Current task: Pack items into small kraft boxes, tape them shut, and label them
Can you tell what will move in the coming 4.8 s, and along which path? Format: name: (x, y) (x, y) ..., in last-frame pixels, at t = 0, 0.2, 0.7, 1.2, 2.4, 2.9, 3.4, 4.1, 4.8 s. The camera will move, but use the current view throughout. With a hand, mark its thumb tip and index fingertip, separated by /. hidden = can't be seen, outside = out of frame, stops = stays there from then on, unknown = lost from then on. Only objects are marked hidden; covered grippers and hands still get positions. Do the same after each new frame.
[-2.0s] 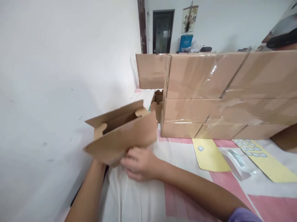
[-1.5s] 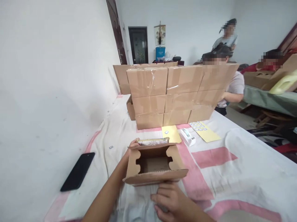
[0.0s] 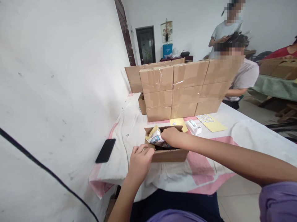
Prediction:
small kraft box: (166, 146) (166, 146) (171, 143) stops
snack packet: (158, 138) (161, 143) (169, 146) (169, 146) hidden hidden hidden hidden hidden
left hand: (150, 152)/(154, 154) (152, 154)/(155, 158) (156, 155)/(156, 151) (152, 141)/(150, 138) (165, 155)/(165, 138) stops
right hand: (168, 141)/(166, 140) (162, 146)/(162, 145) (171, 136)/(166, 137) (191, 138)/(189, 127) (194, 128)/(196, 126) (195, 126)/(200, 125) (195, 126)/(199, 123) (200, 127)/(206, 132) (202, 131)/(206, 135)

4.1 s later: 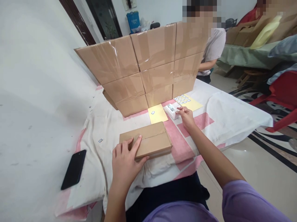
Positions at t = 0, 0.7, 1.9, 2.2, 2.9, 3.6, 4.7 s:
right hand: (177, 111)/(184, 115) (180, 114)/(185, 118) (178, 115)/(182, 119) (185, 112)/(185, 115) (179, 112)/(179, 116) (176, 114)/(178, 116) (177, 115)/(180, 117)

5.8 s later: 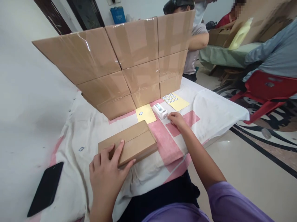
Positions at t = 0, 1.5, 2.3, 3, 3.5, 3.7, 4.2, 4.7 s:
small kraft box: (128, 144) (114, 144) (118, 152) (118, 152) (119, 152) (119, 152) (119, 152) (114, 150)
strip of clear tape: hidden (106, 130) (111, 129) (107, 136) (110, 135) (108, 136) (112, 138) (111, 137)
left hand: (130, 155)/(121, 142) (131, 151)/(134, 135) (126, 145)/(129, 139) (127, 146)/(127, 143) (126, 145)/(128, 133) (126, 144)/(129, 134) (126, 146)/(128, 134) (124, 165)/(125, 139)
right hand: (166, 115)/(169, 118) (135, 133)/(137, 119) (131, 128)/(136, 118) (126, 133)/(135, 115) (129, 134)/(135, 116) (128, 137)/(134, 116) (132, 142)/(144, 125) (157, 125)/(158, 125)

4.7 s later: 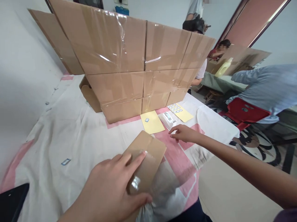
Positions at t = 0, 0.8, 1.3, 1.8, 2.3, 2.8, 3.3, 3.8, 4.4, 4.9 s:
small kraft box: (138, 170) (137, 168) (138, 168) (122, 156) (126, 154) stops
blue-bordered label: (147, 120) (146, 119) (147, 118) (155, 122) (168, 144) (168, 147) (167, 147) (165, 148) (172, 143) (171, 145)
left hand: (146, 190)/(144, 153) (133, 190)/(139, 161) (134, 193)/(140, 160) (122, 172)/(127, 149) (166, 151)/(164, 151) (162, 153)/(164, 159) (162, 154)/(164, 156) (156, 156)/(159, 155) (162, 153)/(163, 153) (164, 159)/(166, 155)
right hand: (171, 136)/(169, 135) (146, 121)/(145, 118) (148, 118)/(147, 120) (156, 119)/(155, 122) (167, 143)/(170, 142) (167, 146)/(169, 145) (166, 147)/(169, 145) (170, 151)/(171, 151) (170, 150)/(171, 150) (172, 147)/(171, 151)

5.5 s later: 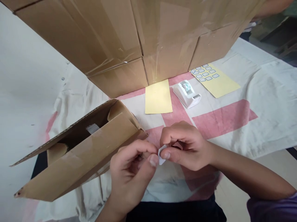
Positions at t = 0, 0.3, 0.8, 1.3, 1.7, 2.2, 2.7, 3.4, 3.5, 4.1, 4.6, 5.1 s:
blue-bordered label: (162, 154) (161, 156) (162, 157) (162, 157) (165, 160) (162, 160) (161, 150) (157, 147) (156, 146) (155, 144) (155, 146) (154, 141)
white peeled label piece: hidden hidden hidden hidden hidden hidden hidden hidden hidden hidden (152, 145) (145, 143)
left hand: (151, 156)/(154, 159) (151, 155)/(154, 162) (153, 158)/(155, 166) (154, 159)/(156, 167) (155, 163)/(159, 169) (155, 158)/(155, 166) (154, 155)/(154, 164) (153, 154)/(152, 161) (150, 152)/(150, 161) (155, 149)/(153, 159) (149, 147)/(148, 157) (138, 145)/(141, 157)
right hand: (159, 157)/(174, 155) (159, 160)/(172, 156) (157, 160)/(171, 156) (159, 163)/(174, 158) (162, 167)/(178, 157) (163, 157)/(161, 163) (165, 154)/(159, 163) (162, 155)/(160, 159) (160, 155)/(159, 159) (155, 149)/(165, 154) (157, 146)/(163, 153) (157, 141)/(164, 149)

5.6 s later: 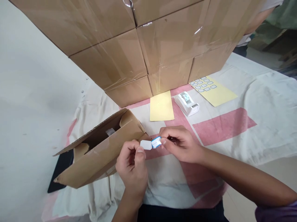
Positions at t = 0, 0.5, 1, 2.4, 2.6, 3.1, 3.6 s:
blue-bordered label: (156, 142) (162, 115) (161, 114) (167, 112) (166, 112) (166, 114) (164, 116)
white peeled label piece: (146, 145) (124, 151) (109, 147) (111, 144) stops
left hand: (139, 146)/(141, 154) (120, 156)/(123, 162) (105, 150)/(105, 148) (110, 147)/(108, 148) (109, 148)/(108, 149) (109, 148)/(109, 149) (109, 148)/(110, 148)
right hand: (160, 141)/(164, 149) (162, 116)/(162, 120) (160, 114)/(163, 118) (166, 115)/(164, 107) (165, 114)/(164, 113) (165, 115)/(161, 111) (166, 117)/(161, 115)

